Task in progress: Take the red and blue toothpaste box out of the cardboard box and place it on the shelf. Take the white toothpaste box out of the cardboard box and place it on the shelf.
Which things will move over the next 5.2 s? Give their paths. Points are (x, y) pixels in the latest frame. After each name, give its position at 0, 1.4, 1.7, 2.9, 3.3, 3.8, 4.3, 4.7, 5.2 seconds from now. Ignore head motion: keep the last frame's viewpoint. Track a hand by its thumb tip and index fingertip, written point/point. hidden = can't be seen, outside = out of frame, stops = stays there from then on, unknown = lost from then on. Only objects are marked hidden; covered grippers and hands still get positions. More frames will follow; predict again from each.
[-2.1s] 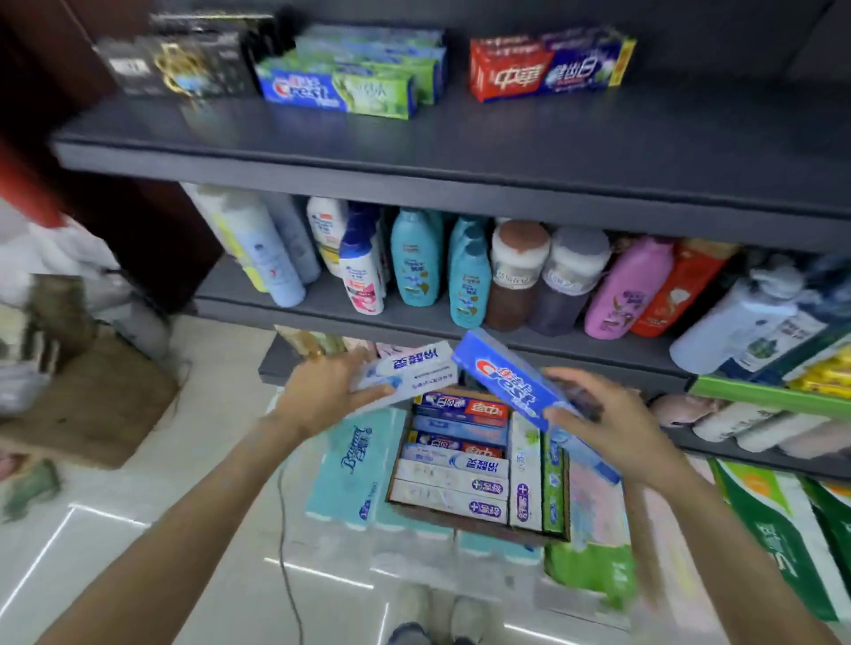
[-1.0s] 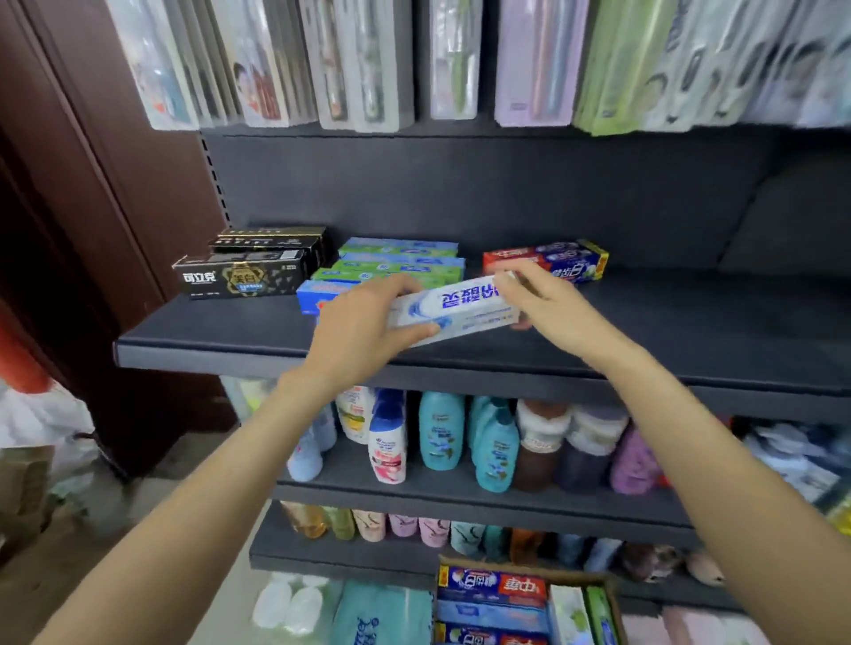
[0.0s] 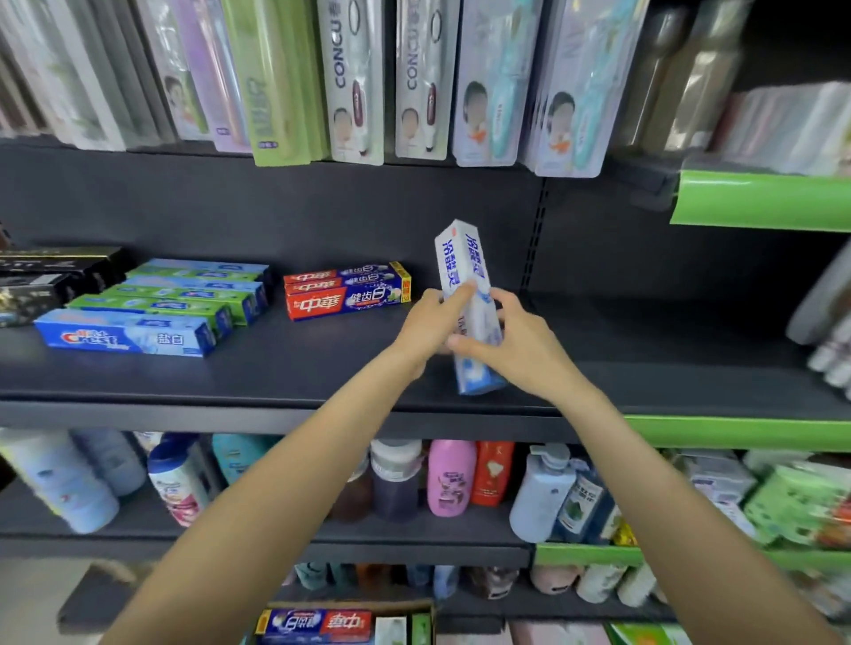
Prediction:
white and blue Lengsuanling toothpaste box: (469, 306) (451, 291) stops
white and blue Lengsuanling toothpaste box: outside outside outside outside outside outside (374, 544) (385, 327) (471, 283)
left hand: (476, 280)/(468, 304) (354, 406)/(372, 399) (294, 617)/(307, 600) outside outside outside (365, 592)/(377, 515) (397, 373)/(351, 336) (418, 328)/(409, 301)
right hand: (450, 336)/(480, 289) (408, 439)/(394, 420) outside/(369, 628) outside outside outside/(338, 630) (413, 540)/(380, 510) (425, 372)/(437, 333) (476, 291)/(471, 250)

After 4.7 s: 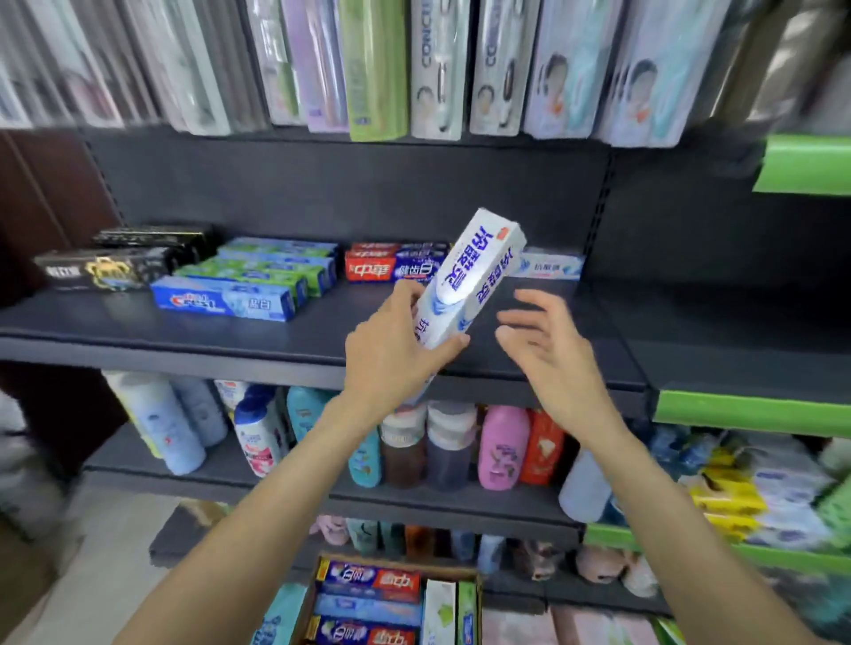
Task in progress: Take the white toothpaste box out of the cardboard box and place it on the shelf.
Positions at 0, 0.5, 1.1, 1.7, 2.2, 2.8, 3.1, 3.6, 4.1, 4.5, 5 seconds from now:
white and blue Lengsuanling toothpaste box: (459, 290) (532, 257) (530, 270) hidden hidden hidden hidden hidden hidden hidden (519, 271)
white Saky toothpaste box with purple logo: outside outside outside outside outside (397, 590) (414, 598) (392, 620) (400, 620) (442, 602) (710, 403)
white Saky toothpaste box with purple logo: outside outside outside outside outside outside outside outside outside (334, 577) (505, 401)
left hand: (467, 333)/(426, 299) (485, 296)/(476, 271) (450, 324)/(445, 305) (340, 626)/(352, 587) outside outside outside outside/(307, 643) outside (330, 614)/(324, 579) (476, 445)/(468, 383)
right hand: (496, 330)/(508, 296) (541, 264)/(537, 224) (504, 282)/(494, 264) (427, 609)/(417, 590) outside (431, 614)/(441, 600) outside/(463, 622) outside outside/(445, 622) (452, 640)/(493, 586) (656, 380)/(697, 347)

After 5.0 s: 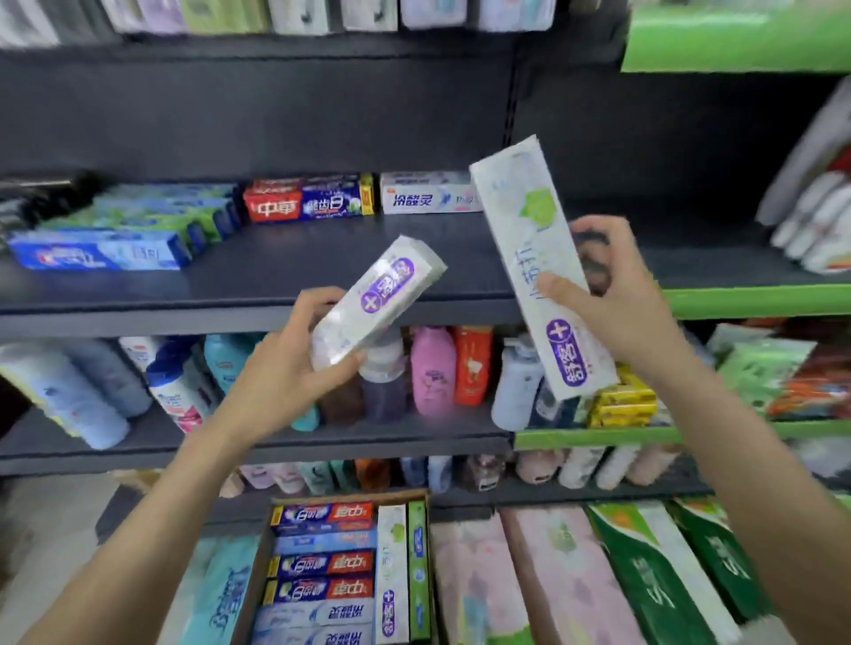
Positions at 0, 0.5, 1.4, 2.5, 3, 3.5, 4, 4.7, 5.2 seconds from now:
white Saky toothpaste box with purple logo: (543, 266) (583, 186) (580, 221) (567, 196) stops
white Saky toothpaste box with purple logo: (376, 303) (458, 237) (527, 231) (642, 189) (613, 229) (595, 206) (560, 221) stops
white Saky toothpaste box with green leaf: (391, 572) (391, 572) (391, 572) (391, 572) (391, 572) (391, 572) (391, 572) (391, 572) (371, 549)
left hand: (367, 357)/(353, 298) (427, 285)/(429, 226) (519, 273)/(503, 213) (558, 219)/(554, 187) (547, 246)/(526, 194) (526, 214)/(517, 186) (379, 402)/(387, 392) (299, 636)/(301, 587) (302, 640)/(310, 585)
right hand: (534, 273)/(566, 235) (607, 180)/(634, 153) (636, 221)/(630, 202) (650, 175)/(639, 170) (602, 246)/(588, 218) (588, 221)/(574, 190) (452, 425)/(425, 412) (356, 589)/(389, 552) (364, 588)/(380, 544)

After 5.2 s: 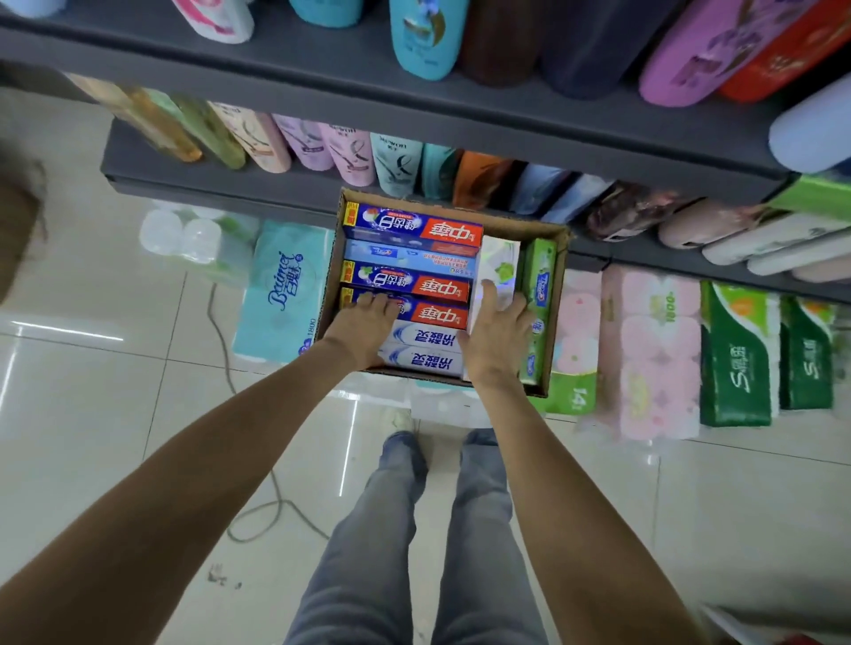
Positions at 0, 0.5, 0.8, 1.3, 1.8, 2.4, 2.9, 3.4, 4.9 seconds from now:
white Saky toothpaste box with green leaf: (493, 293) (556, 301) (538, 307) (537, 302) (518, 294) (520, 300) (558, 268) hidden outside
white and blue Lengsuanling toothpaste box: (423, 336) (423, 336) (423, 336) (423, 336) (423, 336) (423, 336) (409, 305) (663, 73) hidden
left hand: (384, 354)/(391, 304) (397, 347)/(400, 309) (396, 333)/(405, 300) (405, 347)/(405, 307) (403, 330)/(406, 301) (396, 330)/(406, 298) (387, 312)/(387, 294) (625, 192)/outside unknown
right hand: (461, 324)/(488, 282) (534, 324)/(592, 263) (513, 328)/(557, 276) (515, 326)/(550, 287) (498, 309)/(528, 241) (544, 288)/(508, 277) (541, 320)/(589, 278) unknown

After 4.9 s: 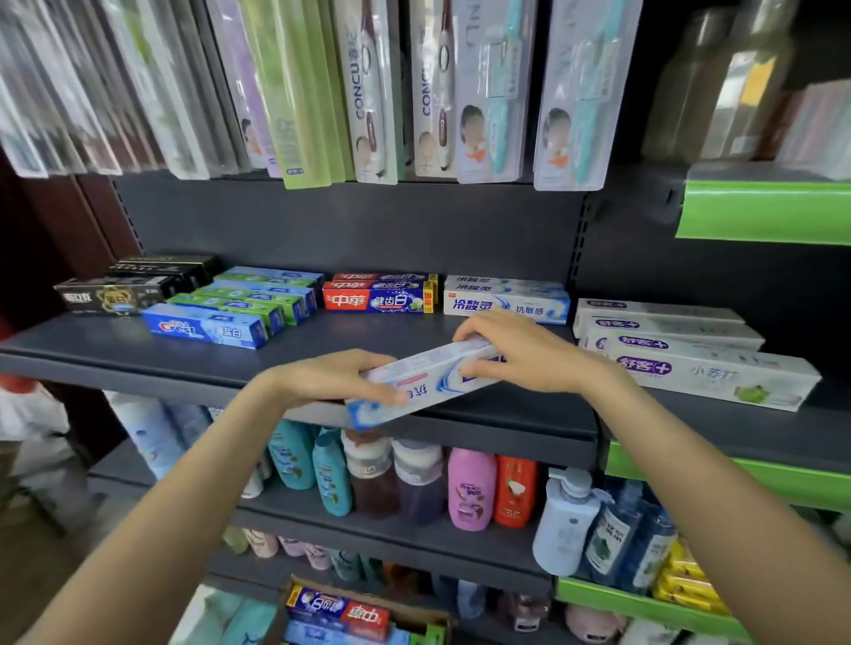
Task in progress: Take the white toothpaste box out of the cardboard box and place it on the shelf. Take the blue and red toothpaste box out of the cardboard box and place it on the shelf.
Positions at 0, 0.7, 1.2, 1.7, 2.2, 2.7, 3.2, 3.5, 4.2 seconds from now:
white and blue Lengsuanling toothpaste box: (425, 382) (487, 306) (486, 315) stops
white and blue Lengsuanling toothpaste box: outside outside outside outside outside outside outside outside (345, 442)
left hand: (413, 401)/(413, 392) (477, 360)/(461, 348) (427, 363)/(425, 354) (327, 474)/(340, 453) outside outside outside outside/(278, 643) (319, 405)/(345, 403)
right hand: (457, 369)/(455, 345) (485, 305)/(495, 295) (515, 315)/(482, 298) (379, 506)/(373, 485) outside outside outside outside (411, 443)/(423, 387)

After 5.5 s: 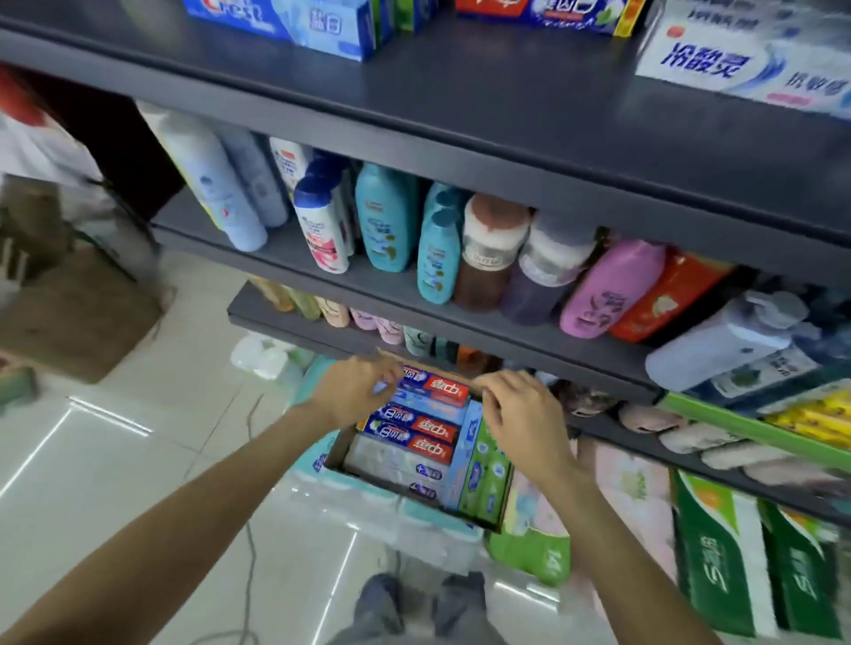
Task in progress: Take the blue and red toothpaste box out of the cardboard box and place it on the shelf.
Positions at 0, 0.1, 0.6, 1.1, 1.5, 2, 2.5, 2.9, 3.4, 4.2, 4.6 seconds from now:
red and blue Zhonghua toothpaste box: (425, 383) (425, 383) (416, 376) (439, 405) (442, 411) (466, 411) (507, 337) (699, 195) (787, 65) outside (562, 35)
red and blue Zhonghua toothpaste box: (415, 422) (415, 422) (415, 422) (415, 422) (408, 438) (355, 417) (270, 255) (424, 41) outside outside outside
left hand: (394, 384)/(399, 378) (383, 409)/(395, 391) (396, 444)/(401, 397) (398, 448)/(406, 401) (398, 453)/(407, 414) (368, 424)/(365, 408) (316, 304)/(316, 214) (424, 99)/outside outside (680, 107)/outside (496, 92)/(543, 17)
right hand: (488, 394)/(478, 388) (467, 411)/(457, 396) (438, 400)/(431, 377) (447, 421)/(461, 401) (439, 433)/(461, 417) (463, 416)/(473, 403) (471, 359)/(524, 319) (659, 218)/(750, 136) (757, 85)/outside outside (642, 71)/outside

